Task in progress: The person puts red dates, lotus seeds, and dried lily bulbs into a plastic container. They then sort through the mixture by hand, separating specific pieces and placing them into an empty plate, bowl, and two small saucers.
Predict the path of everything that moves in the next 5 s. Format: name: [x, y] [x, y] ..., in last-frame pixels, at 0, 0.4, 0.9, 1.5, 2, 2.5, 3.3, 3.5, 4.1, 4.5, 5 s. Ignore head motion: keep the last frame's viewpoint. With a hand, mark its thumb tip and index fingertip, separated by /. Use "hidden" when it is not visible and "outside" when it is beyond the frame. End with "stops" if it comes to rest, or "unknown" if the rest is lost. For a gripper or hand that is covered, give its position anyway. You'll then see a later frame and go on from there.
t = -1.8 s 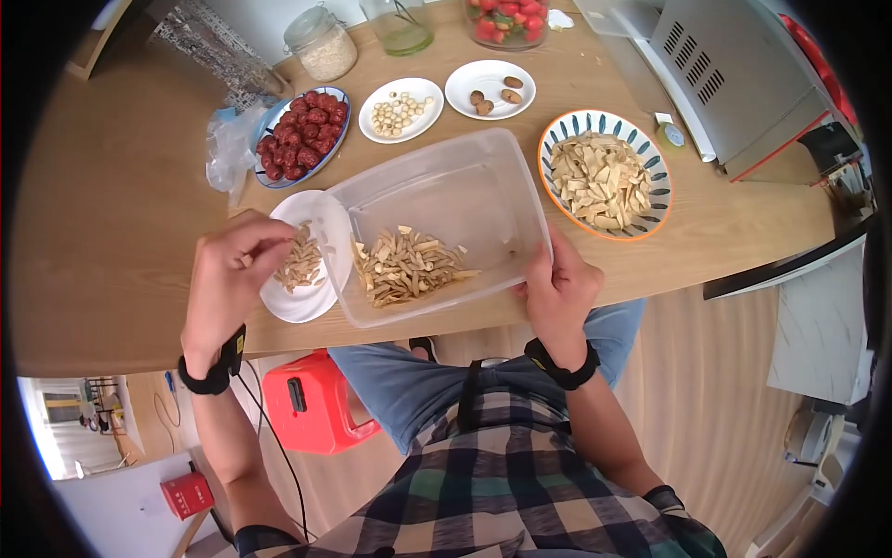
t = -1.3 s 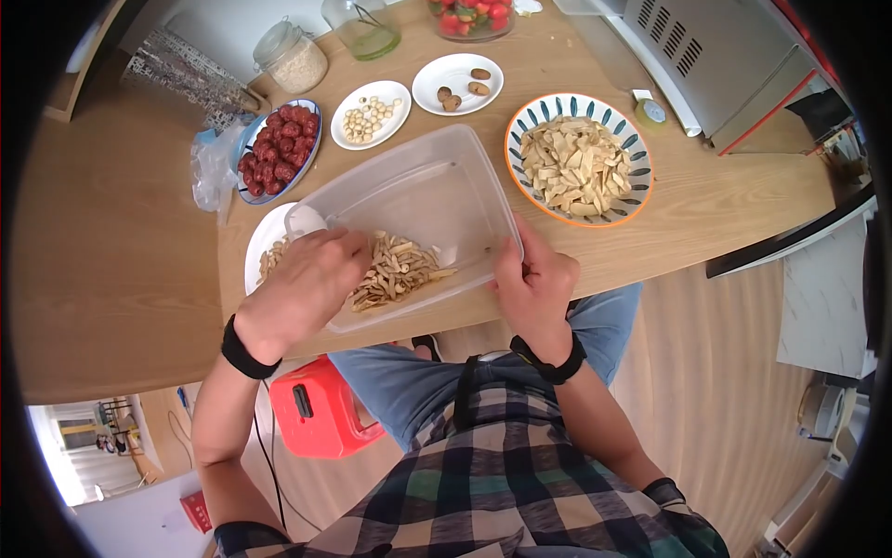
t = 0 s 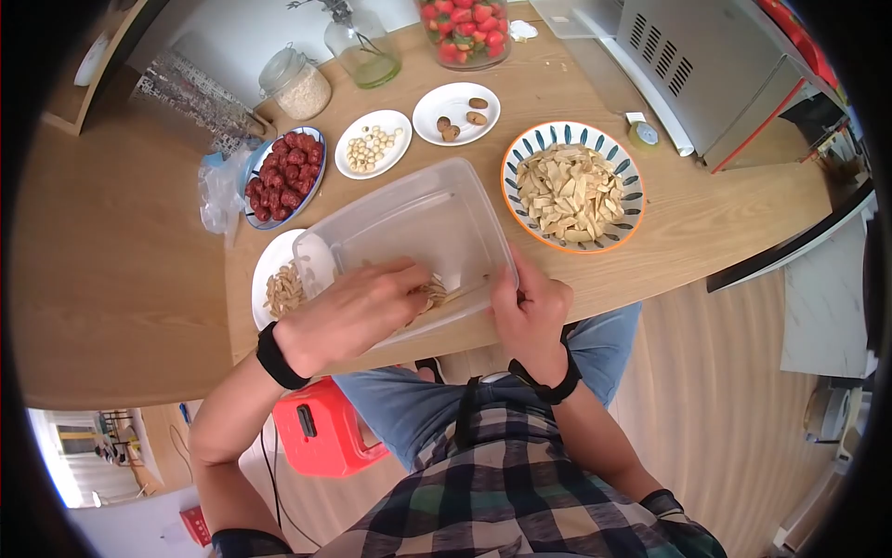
clear plastic container: [404, 248] [405, 251] [407, 252] [409, 245] [404, 252] [408, 254] [410, 259] [410, 259] [413, 258] [430, 270] [414, 257]
pinch of dried herb slivers: hidden hidden hidden hidden hidden hidden hidden [382, 296] [406, 210] [575, 177] [404, 229]
left hand: [407, 315]/[414, 302] [397, 312]/[403, 295] [402, 298]/[418, 286] [428, 336]/[430, 307] [347, 167]/[347, 163] [340, 153]/[348, 144] [378, 314]/[386, 305] [373, 303]/[380, 292] [397, 212]/[406, 207] [567, 177]/[568, 181] [376, 223]/[397, 210]

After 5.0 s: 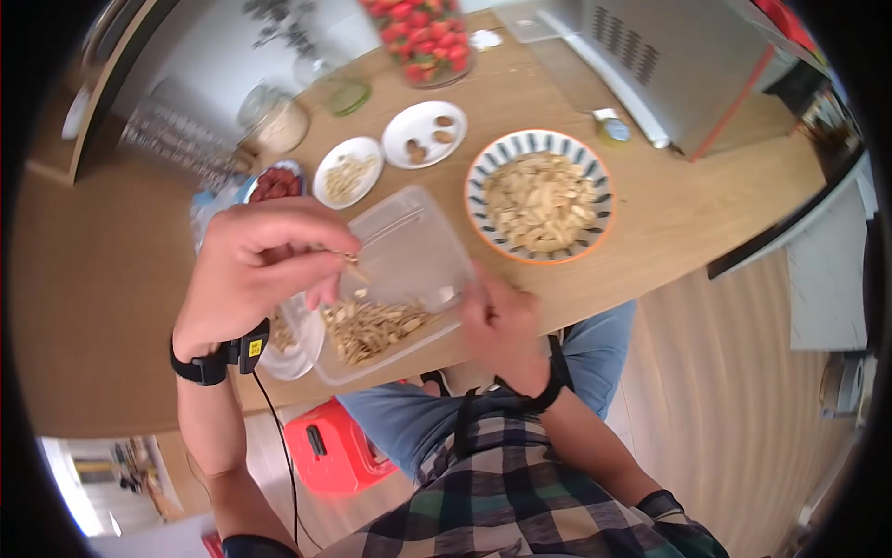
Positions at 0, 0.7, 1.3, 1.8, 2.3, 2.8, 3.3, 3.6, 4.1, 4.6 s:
pinch of dried herb slivers: [354, 265] [277, 314] hidden hidden hidden hidden hidden hidden hidden hidden
left hand: [329, 262]/[345, 249] [271, 322]/[274, 308] [332, 333]/[353, 317] [390, 337]/[407, 327] [362, 321]/[364, 316] [461, 206]/[459, 201] [358, 291]/[363, 283] [357, 339]/[365, 327] [361, 344]/[361, 334] [314, 258]/[318, 245]

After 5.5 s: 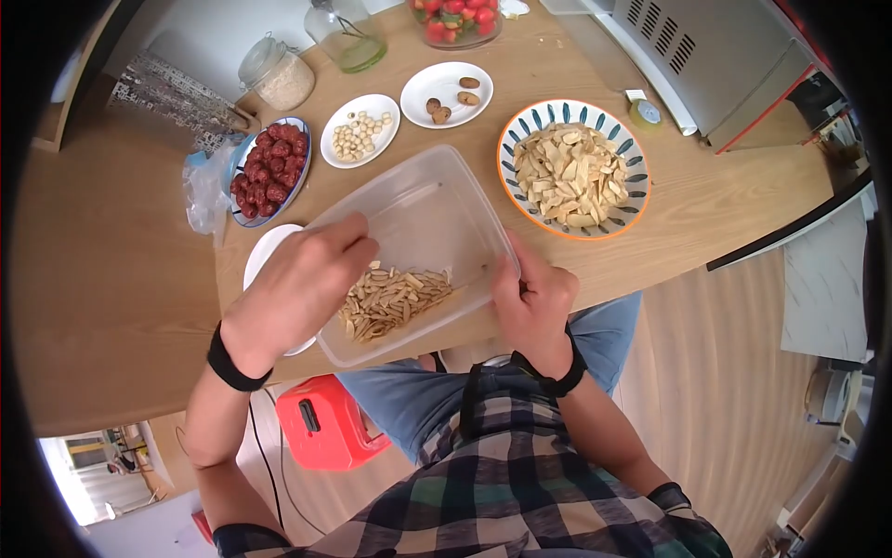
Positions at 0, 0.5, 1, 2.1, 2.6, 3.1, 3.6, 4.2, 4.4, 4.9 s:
clear plastic container: [407, 255] [405, 251] [406, 247] [413, 265] [405, 260] [398, 250] [403, 253] [397, 255] [398, 254] [390, 262]
small tan dried sliver: hidden hidden hidden hidden hidden hidden [361, 276] [259, 274] hidden hidden
left hand: [346, 267]/[362, 251] [374, 279]/[375, 269] [387, 285]/[406, 269] [549, 162]/[543, 159] [437, 180]/[448, 175] [390, 316]/[420, 292] [357, 289]/[360, 277] [252, 277]/[258, 276] [252, 280]/[260, 275] [293, 258]/[299, 244]

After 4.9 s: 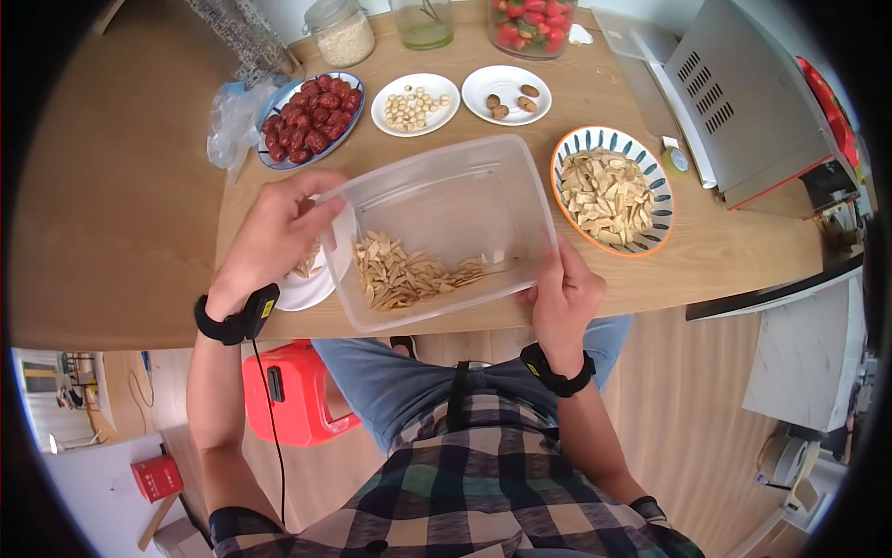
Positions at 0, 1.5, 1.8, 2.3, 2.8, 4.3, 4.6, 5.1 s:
clear plastic container: [438, 232] [437, 179] [445, 182] [448, 189] [458, 209] [445, 179] [445, 175] [450, 181]
pale dried root slice: hidden hidden hidden [469, 176] [606, 131] hidden hidden hidden
left hand: [337, 203]/[343, 192] [431, 218]/[462, 185] [460, 182]/[487, 163] [440, 195]/[450, 184] [581, 138]/[560, 136] [481, 267]/[519, 246] [469, 261]/[501, 248] [449, 187]/[451, 186]
right hand: [549, 248]/[544, 224] [513, 275]/[528, 215] [514, 280]/[528, 222] [509, 281]/[525, 219] [511, 275]/[525, 221] [507, 284]/[524, 209] stops

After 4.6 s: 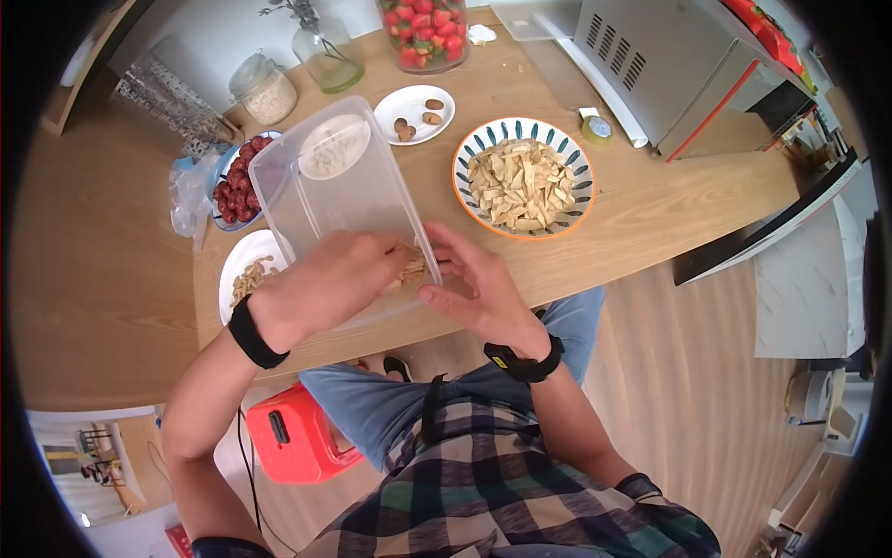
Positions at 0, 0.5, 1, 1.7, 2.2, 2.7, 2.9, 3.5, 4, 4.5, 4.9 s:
clear plastic container: [343, 209] [348, 213] [363, 214] [352, 214] [344, 216] [348, 215] [351, 216] [361, 222] [349, 215] stops
broad dried root slice: hidden [335, 209] [526, 145] hidden hidden hidden hidden hidden hidden hidden hidden
long thin dried root slice: hidden hidden hidden hidden hidden [361, 252] [372, 181] hidden hidden hidden hidden
left hand: [385, 280]/[412, 261] [329, 222]/[334, 220] [517, 151]/[514, 156] [348, 255]/[374, 234] [363, 297]/[385, 280] [346, 260]/[352, 248] [359, 191]/[371, 180] [483, 127]/[504, 112] [389, 287]/[406, 269] [361, 264]/[366, 256] [335, 261]/[337, 253]

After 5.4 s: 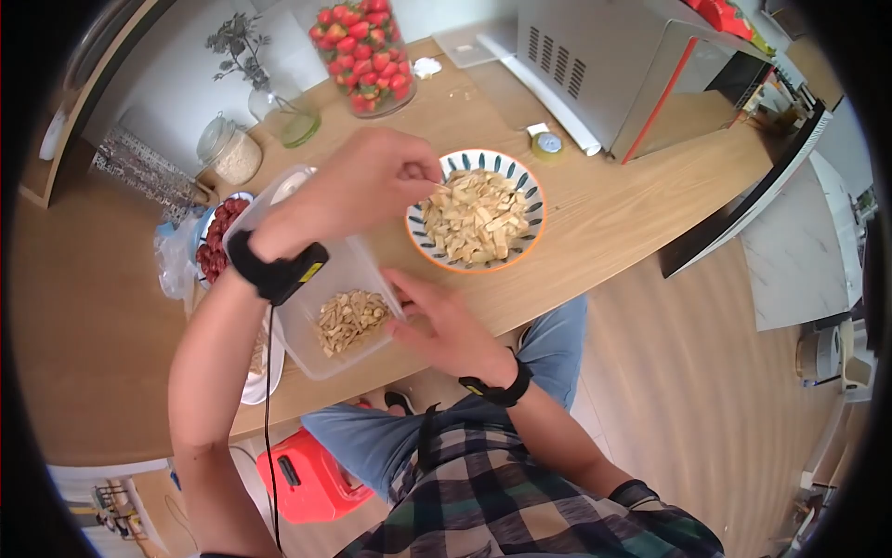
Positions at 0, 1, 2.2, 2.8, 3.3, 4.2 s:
left hand: [424, 189]/[429, 186] [349, 332]/[372, 311] [366, 319]/[376, 309] [331, 300]/[328, 294] [387, 161]/[383, 176] [279, 194]/[284, 186]
right hand: [388, 331]/[387, 271] [390, 326]/[386, 270] [390, 327]/[387, 270] [389, 327]/[386, 271] [389, 327]/[386, 271] [416, 327]/[404, 286]

